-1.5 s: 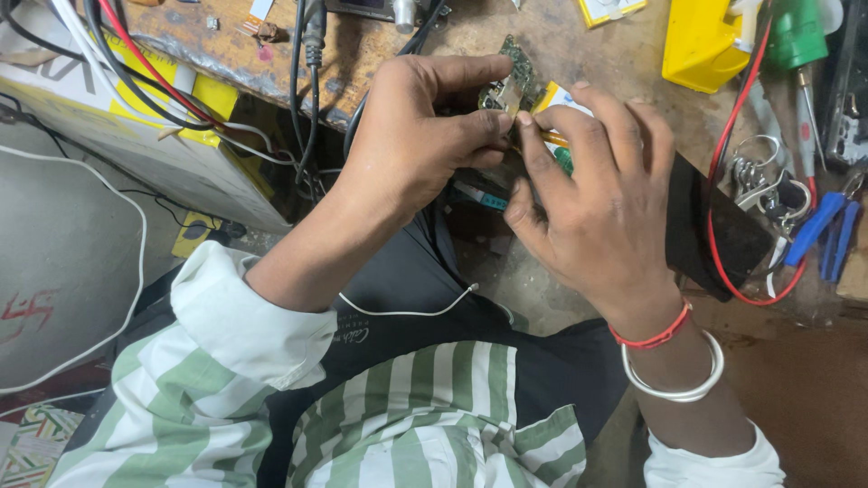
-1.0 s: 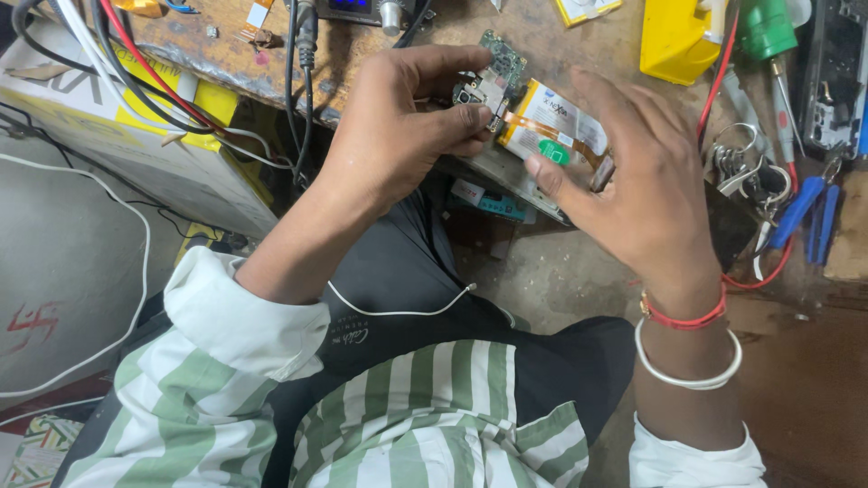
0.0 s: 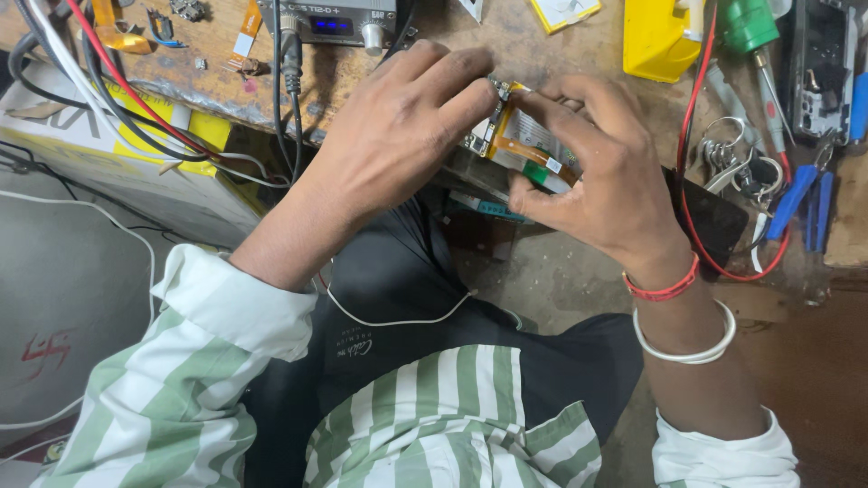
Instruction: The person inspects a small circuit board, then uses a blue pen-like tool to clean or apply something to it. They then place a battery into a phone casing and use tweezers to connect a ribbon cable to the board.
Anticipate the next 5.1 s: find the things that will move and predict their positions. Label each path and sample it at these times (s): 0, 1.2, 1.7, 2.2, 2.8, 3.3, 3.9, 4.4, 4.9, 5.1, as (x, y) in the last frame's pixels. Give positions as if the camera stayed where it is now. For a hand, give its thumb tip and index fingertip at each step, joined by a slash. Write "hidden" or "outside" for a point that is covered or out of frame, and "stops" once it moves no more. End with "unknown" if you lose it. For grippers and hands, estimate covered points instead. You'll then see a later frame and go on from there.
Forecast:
small green circuit board: (480, 115) (484, 119) (486, 121) (490, 127) (490, 133) (493, 130) (492, 134) (494, 137) stops
white and yellow battery with green sticker: (537, 138) (546, 152) (551, 155) (551, 158) (553, 163) (558, 164) (556, 169) (556, 173) stops
left hand: (465, 123)/(483, 91) (457, 125)/(501, 95) (461, 134)/(500, 107) (462, 139)/(498, 112) (469, 143)/(499, 118) (462, 130)/(496, 101) (464, 137)/(493, 105) stops
right hand: (521, 180)/(521, 100) (530, 194)/(535, 118) (535, 195)/(536, 120) (536, 200)/(538, 122) (543, 197)/(547, 126) (536, 131)/(539, 111) (536, 134)/(528, 116) (536, 136)/(532, 120) (541, 139)/(532, 122) (560, 145)/(533, 126)

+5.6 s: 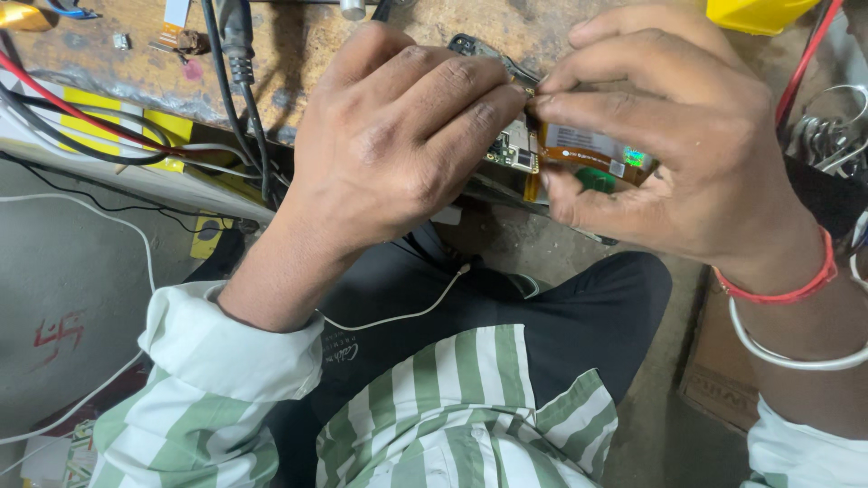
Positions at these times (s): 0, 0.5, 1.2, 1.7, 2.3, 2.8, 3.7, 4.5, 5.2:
small green circuit board: (510, 133) (504, 143) (508, 140) (496, 116) (533, 108) (538, 109) (506, 121) (527, 115) (530, 107)
black phone display with orange ribbon cable: (821, 203) (821, 203) (821, 203) (821, 203) (821, 203) (821, 203) (821, 203) (821, 203) (712, 289)
red and black probe leads: (793, 88) (793, 88) (793, 88) (793, 88) (793, 88) (793, 88) hidden outside (835, 175)
left hand: (465, 129)/(504, 88) (465, 142)/(518, 92) (472, 156)/(542, 114) (507, 137)/(528, 104) (545, 126)/(576, 95) (531, 140)/(576, 99) (514, 153)/(534, 92) (527, 149)/(561, 102) (532, 140)/(555, 94)
right hand: (558, 169)/(553, 111) (592, 184)/(617, 83) outside outside outside outside unknown

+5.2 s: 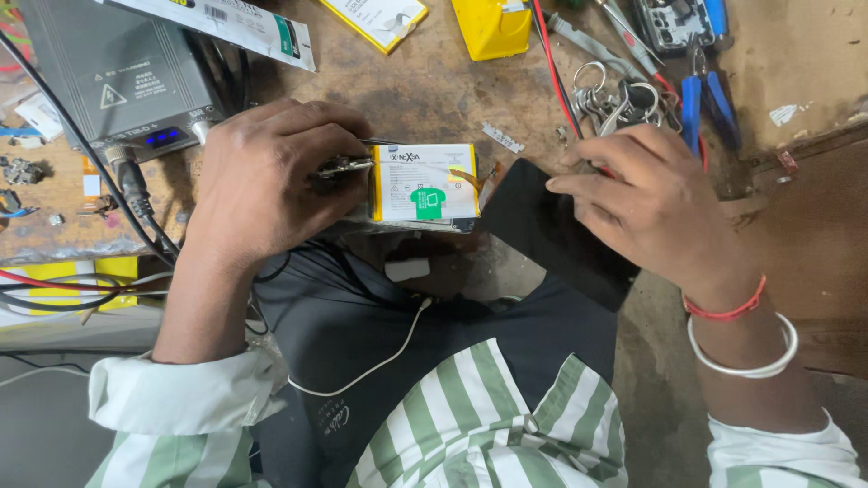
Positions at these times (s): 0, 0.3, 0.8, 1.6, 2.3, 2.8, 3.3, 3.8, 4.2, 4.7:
small green circuit board: (343, 168) (337, 170) (326, 161) (321, 169) (320, 168) (320, 181) (316, 175) (322, 171) (323, 167) (326, 175)
black phone display with orange ribbon cable: (559, 233) (559, 218) (484, 63) (448, 104) stops
metal tweezers: hidden hidden (566, 192) (566, 192) (577, 188) (515, 177) (420, 160) (391, 170) (382, 160) (397, 155)
left hand: (359, 187)/(353, 155) (358, 185)/(351, 154) (345, 179)/(336, 148) (340, 190)/(331, 159) (337, 194)/(329, 153) (332, 204)/(324, 169) (330, 203)/(319, 163) (335, 203)/(313, 150) (337, 199)/(318, 148) (338, 200)/(320, 156)
right hand: (567, 205)/(554, 176) (551, 260)/(553, 179) (479, 140)/(470, 24) (501, 127)/(484, 88) (597, 177)/(585, 166) (598, 113)/(587, 98) (391, 167)/(404, 143) (369, 171)/(377, 145) (366, 169)/(368, 142) (367, 171)/(378, 144)

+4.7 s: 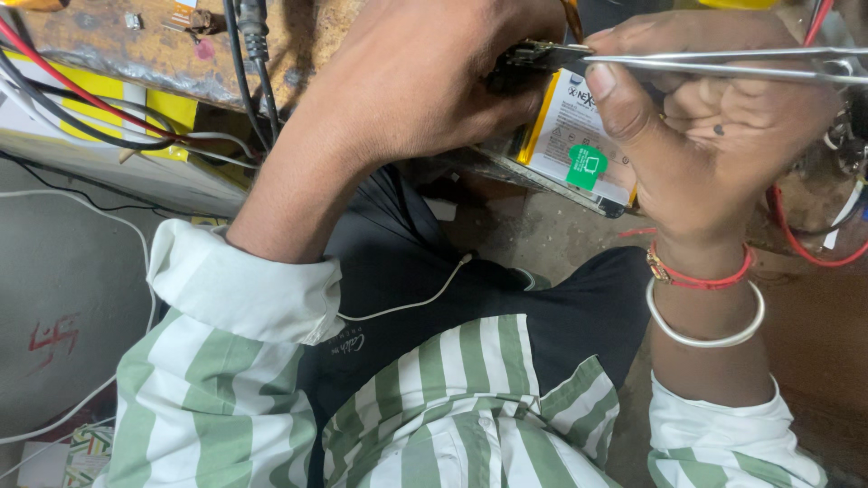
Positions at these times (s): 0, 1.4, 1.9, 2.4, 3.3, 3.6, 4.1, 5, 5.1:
small green circuit board: (540, 58) (546, 88) (552, 71) (551, 69) (551, 57) (555, 54) (547, 66) (552, 61) (555, 64)
metal tweezers: (730, 65) (786, 102) (818, 92) (823, 92) (853, 84) (840, 85) (819, 82) outside outside
left hand: (533, 98)/(550, 29) (543, 116)/(575, 68) (546, 109)/(573, 55) (552, 111)/(581, 53) (555, 107)/(592, 47) (559, 106)/(593, 46) (550, 114)/(587, 53) (563, 94)/(581, 42) (565, 94)/(582, 43)
right hand: (611, 75)/(647, 44) (616, 97)/(658, 71) (633, 90)/(671, 67) (643, 96)/(688, 68) (687, 111)/(751, 84) (681, 117)/(749, 86) (671, 100)/(732, 66) (822, 77)/(800, 57) (786, 102)/(774, 76)

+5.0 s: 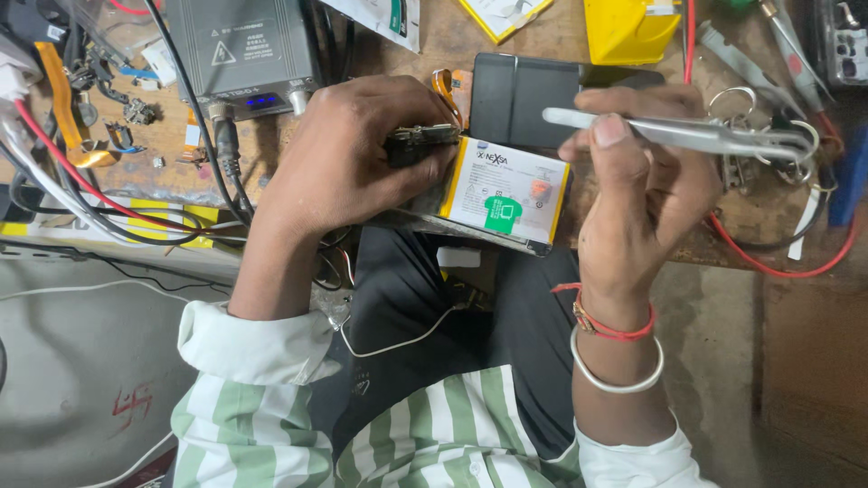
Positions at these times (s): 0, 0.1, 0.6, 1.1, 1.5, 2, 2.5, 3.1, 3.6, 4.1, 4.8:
small green circuit board: (422, 138) (424, 140) (423, 144) (424, 144) (424, 144) (426, 150) (421, 152) (421, 154) (421, 150) (416, 153) (430, 158)
metal tweezers: (675, 133) (648, 162) (681, 154) (491, 169) (491, 142) (486, 138) (525, 135) (524, 130) (520, 128) (499, 130) (489, 147)
left hand: (439, 160)/(440, 120) (440, 160)/(441, 121) (439, 159)/(442, 128) (441, 157)/(440, 128) (438, 161)/(441, 128) (440, 165)/(447, 132) (441, 165)/(446, 130) (444, 166)/(446, 135) (439, 169)/(450, 130) (431, 174)/(445, 125) (417, 158)/(433, 125)
right hand: (602, 126)/(588, 110) (596, 143)/(591, 121) (662, 171)/(687, 103) (490, 174)/(511, 153) (485, 154)/(502, 139) (483, 149)/(479, 121) (495, 144)/(465, 125) (468, 151)/(465, 132) (475, 150)/(470, 123) (466, 158)/(459, 117) (457, 169)/(454, 145)

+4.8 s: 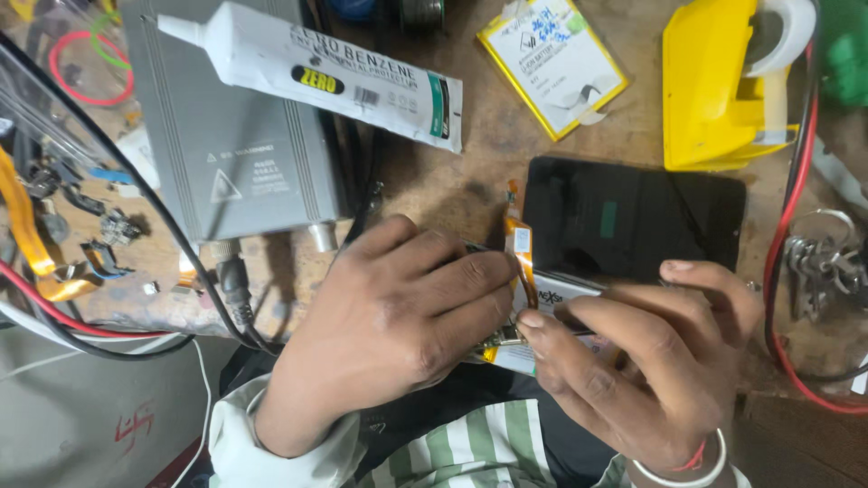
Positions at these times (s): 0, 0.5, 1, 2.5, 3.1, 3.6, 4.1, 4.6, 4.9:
small green circuit board: (499, 332) (496, 341) (486, 344) (490, 340) (492, 344) (494, 340) (487, 334) (483, 319) (487, 318)
metal tweezers: (576, 325) (575, 336) (569, 333) (652, 309) (658, 303) (646, 297) (631, 295) (617, 339) (602, 321)
left hand: (480, 322)/(505, 286) (476, 326)/(499, 294) (474, 334)/(493, 297) (478, 334)/(505, 296) (480, 336)/(502, 300) (483, 333)/(501, 298) (490, 347)/(505, 293) stops
right hand: (529, 334)/(532, 319) (516, 353)/(523, 334) (522, 348)/(516, 327) (623, 311)/(640, 235) (644, 309)/(647, 223) (625, 312)/(635, 227) (655, 301)/(659, 276) (537, 343)/(550, 315) (539, 348)/(565, 318)

